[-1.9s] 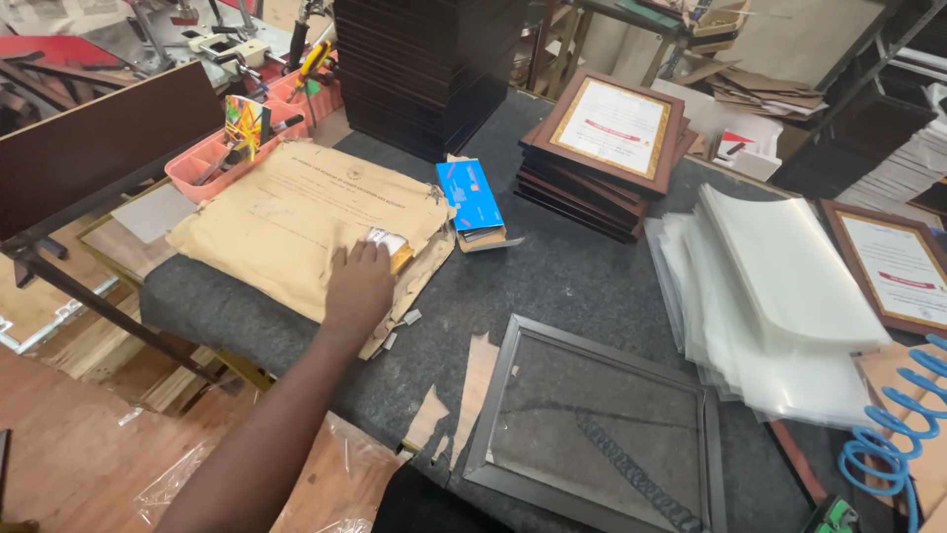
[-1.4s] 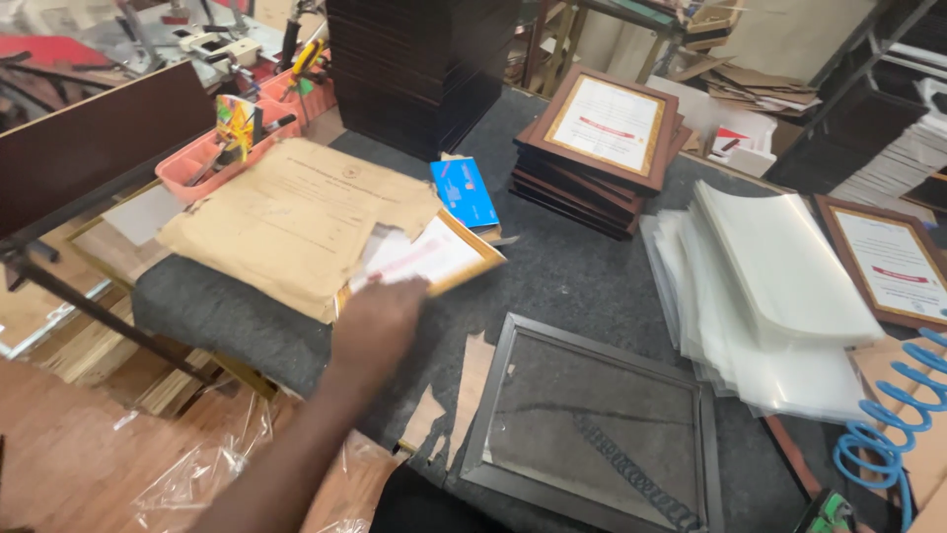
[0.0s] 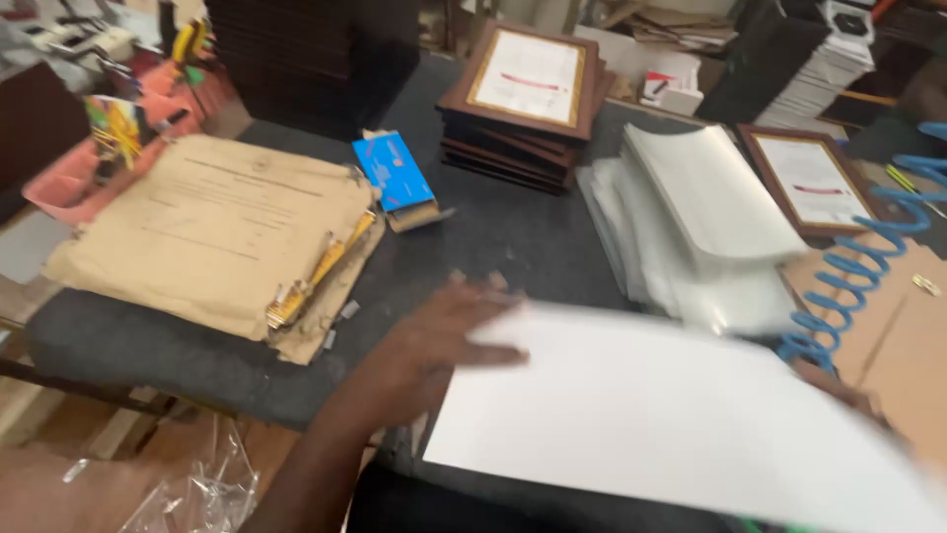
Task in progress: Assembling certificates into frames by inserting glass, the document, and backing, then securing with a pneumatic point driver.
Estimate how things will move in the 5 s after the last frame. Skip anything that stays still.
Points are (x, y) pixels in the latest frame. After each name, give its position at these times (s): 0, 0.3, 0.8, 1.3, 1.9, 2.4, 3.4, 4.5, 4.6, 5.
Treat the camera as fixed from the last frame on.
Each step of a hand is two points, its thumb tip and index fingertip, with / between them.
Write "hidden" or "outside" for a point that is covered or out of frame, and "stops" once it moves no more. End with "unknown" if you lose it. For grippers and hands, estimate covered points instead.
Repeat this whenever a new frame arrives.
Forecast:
gold-bordered certificate: (651, 415) (578, 388) (566, 388) (553, 385) (553, 395) (553, 395) (553, 395) hidden hidden hidden
brown backing board with brass hanger: (910, 355) (910, 355) (910, 355) (910, 355) (910, 355) outside (568, 377) (541, 378) (546, 378) (553, 385)
left hand: (479, 370)/(522, 356) (430, 366)/(457, 325) (422, 374)/(424, 360) (423, 374)/(425, 362) (431, 382)/(431, 367) (432, 382)/(434, 366) (441, 388)/(431, 355) (454, 402)/(437, 357) (460, 401)/(437, 354) (470, 361)/(446, 322)
right hand: (802, 386)/(755, 356) (691, 393)/(698, 361) (656, 365)/(657, 344) (649, 369)/(651, 354) (929, 463)/outside outside (666, 368)/(663, 357) (773, 445)/(797, 445) (790, 478)/(817, 497) (719, 422)/(729, 413)

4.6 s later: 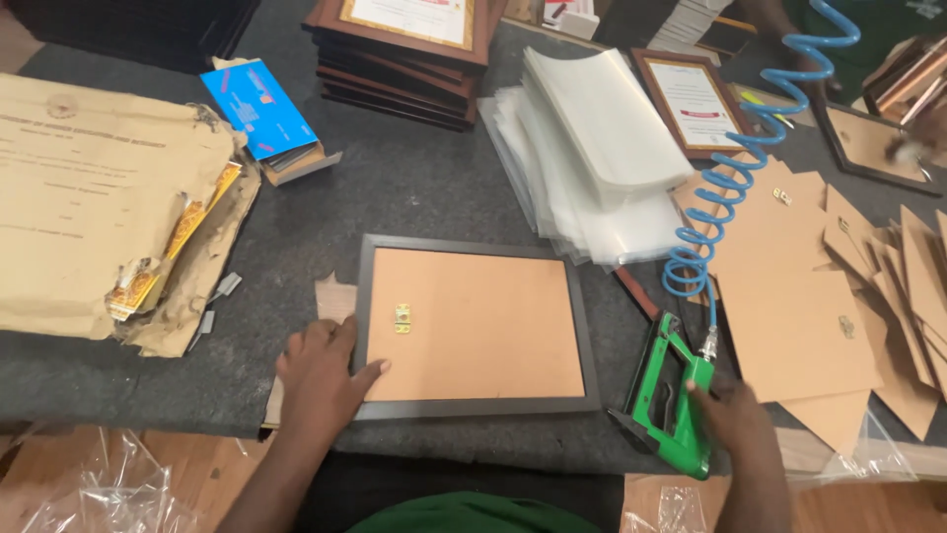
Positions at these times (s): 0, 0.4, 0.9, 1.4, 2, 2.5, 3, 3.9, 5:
wooden picture frame with clear pane: (473, 326) (481, 331) (492, 318) (511, 337) (505, 310) (475, 338) (504, 334) stops
brown backing board with brass hanger: (473, 326) (481, 331) (492, 319) (497, 317) (505, 314) (475, 338) (504, 334) stops
green pneumatic point driver with blue hose: (669, 400) (669, 400) (669, 400) (669, 400) (669, 400) (659, 401) (702, 406) (446, 314) (461, 249)
left hand: (383, 365)/(351, 317) (390, 319)/(357, 279) (395, 318)/(342, 254) (328, 342)/(288, 338) (402, 319)/(340, 250) (408, 327)/(365, 281) (401, 366)/(373, 321) (404, 368)/(380, 321) (401, 360)/(380, 319)
right hand: (691, 378)/(710, 389) (636, 342)/(642, 331) (595, 356)/(622, 335) (695, 374)/(697, 366) (615, 330)/(642, 309) (667, 381)/(695, 383) (708, 408)/(736, 404) (461, 334)/(467, 299) (475, 263)/(488, 232)

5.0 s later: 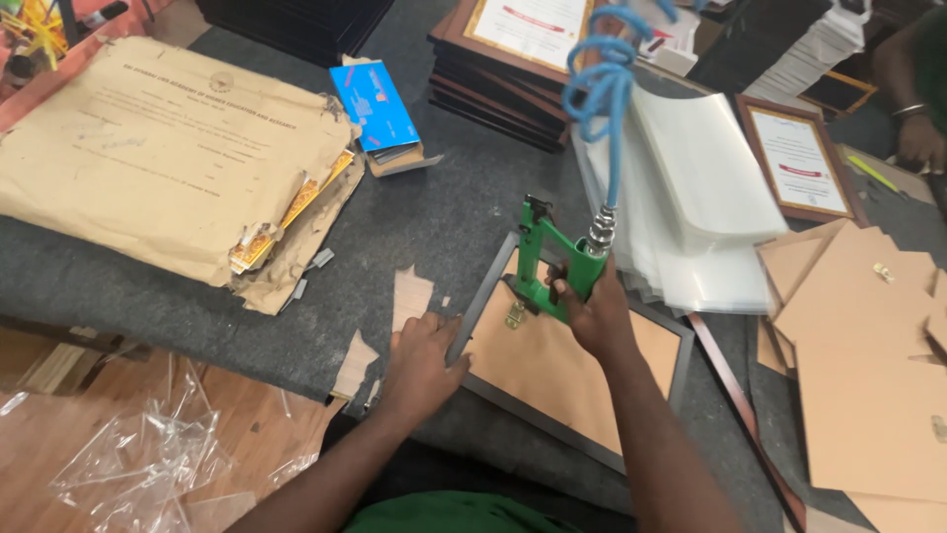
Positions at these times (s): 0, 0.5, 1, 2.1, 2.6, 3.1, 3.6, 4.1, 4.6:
wooden picture frame with clear pane: (574, 352) (543, 337) (556, 388) (559, 380) (554, 374) (558, 377) (555, 377) (559, 372) (563, 369)
brown backing board with brass hanger: (574, 355) (543, 337) (556, 392) (556, 383) (554, 374) stops
green pneumatic point driver with blue hose: (555, 266) (630, 328) (574, 359) (567, 275) (602, 248) (625, 229) (645, 319) (593, 325) (501, 274)
left hand: (471, 362)/(458, 319) (441, 291)/(437, 288) (481, 429)/(478, 395) (450, 364)/(451, 335) (453, 363)/(454, 333) (451, 363)/(451, 335) (489, 312)/(487, 289) (499, 387)/(497, 359) (452, 334)/(441, 306)
right hand: (560, 283)/(577, 256) (629, 347)/(651, 322) (577, 379)/(597, 350) (574, 297)/(593, 276) (601, 269)/(628, 252) (621, 248)/(649, 228) (648, 332)/(675, 311) (604, 345)/(624, 317) (511, 301)/(534, 272)

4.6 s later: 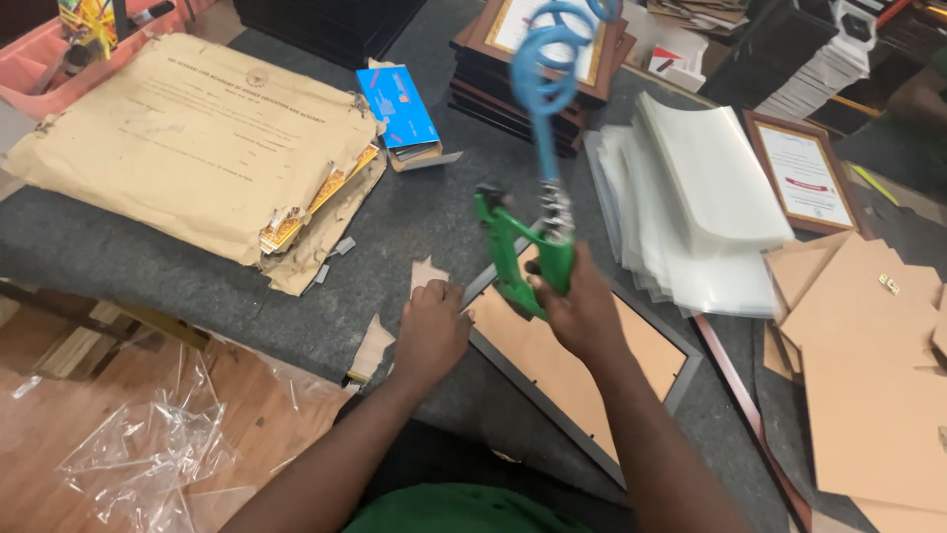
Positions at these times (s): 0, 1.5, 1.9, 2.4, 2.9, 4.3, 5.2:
wooden picture frame with clear pane: (577, 352) (547, 327) (539, 368) (563, 363) (556, 362) (554, 358) (503, 329)
brown backing board with brass hanger: (574, 355) (547, 327) (539, 368) (571, 363) (556, 362) (554, 358) (503, 329)
green pneumatic point driver with blue hose: (522, 256) (653, 330) (619, 326) (508, 289) (530, 297) (635, 251) (702, 384)
left hand: (472, 316)/(462, 290) (456, 263)/(449, 257) (471, 409)/(481, 379) (453, 314)/(452, 293) (450, 314)/(452, 293) (451, 312)/(452, 293) (436, 335)/(414, 285)
right hand: (530, 283)/(553, 257) (656, 341)/(683, 312) (631, 340)/(654, 315) (510, 323)/(535, 298) (530, 317)/(556, 299) (638, 262)/(669, 248) (714, 385)/(732, 361)

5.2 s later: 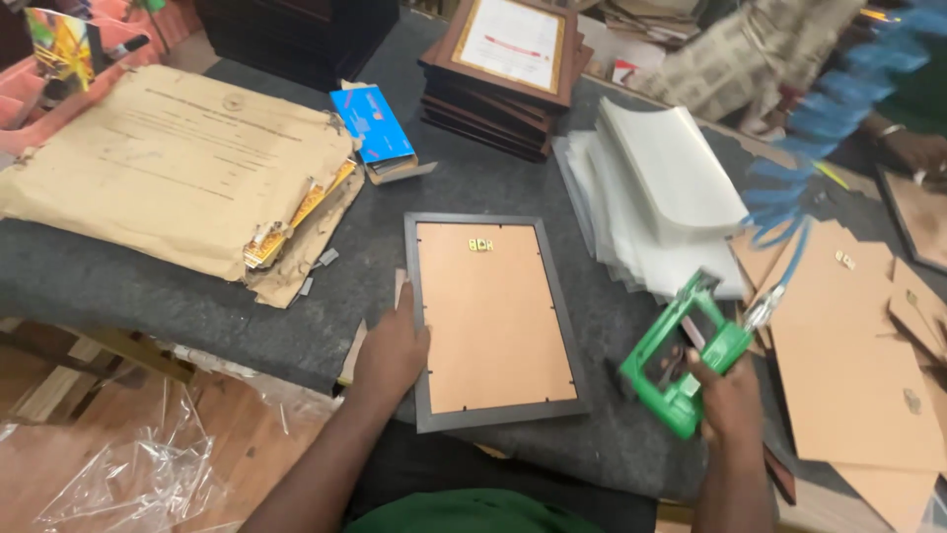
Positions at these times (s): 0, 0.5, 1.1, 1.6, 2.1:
wooden picture frame with clear pane: (491, 317) (502, 298) (605, 283) (657, 176) (541, 37)
gold-bordered certificate: hidden hidden (601, 288) (657, 176) (541, 35)
brown backing board with brass hanger: (491, 317) (502, 298) hidden hidden hidden
left hand: (427, 328)/(403, 282) (449, 301)/(435, 290) (512, 272)/(524, 259) (415, 257)/(414, 255) (422, 271)/(416, 273)
right hand: (693, 352)/(708, 328) (591, 391)/(607, 332) (676, 339)/(700, 319) (762, 238)/(741, 237) (604, 65)/(602, 66)

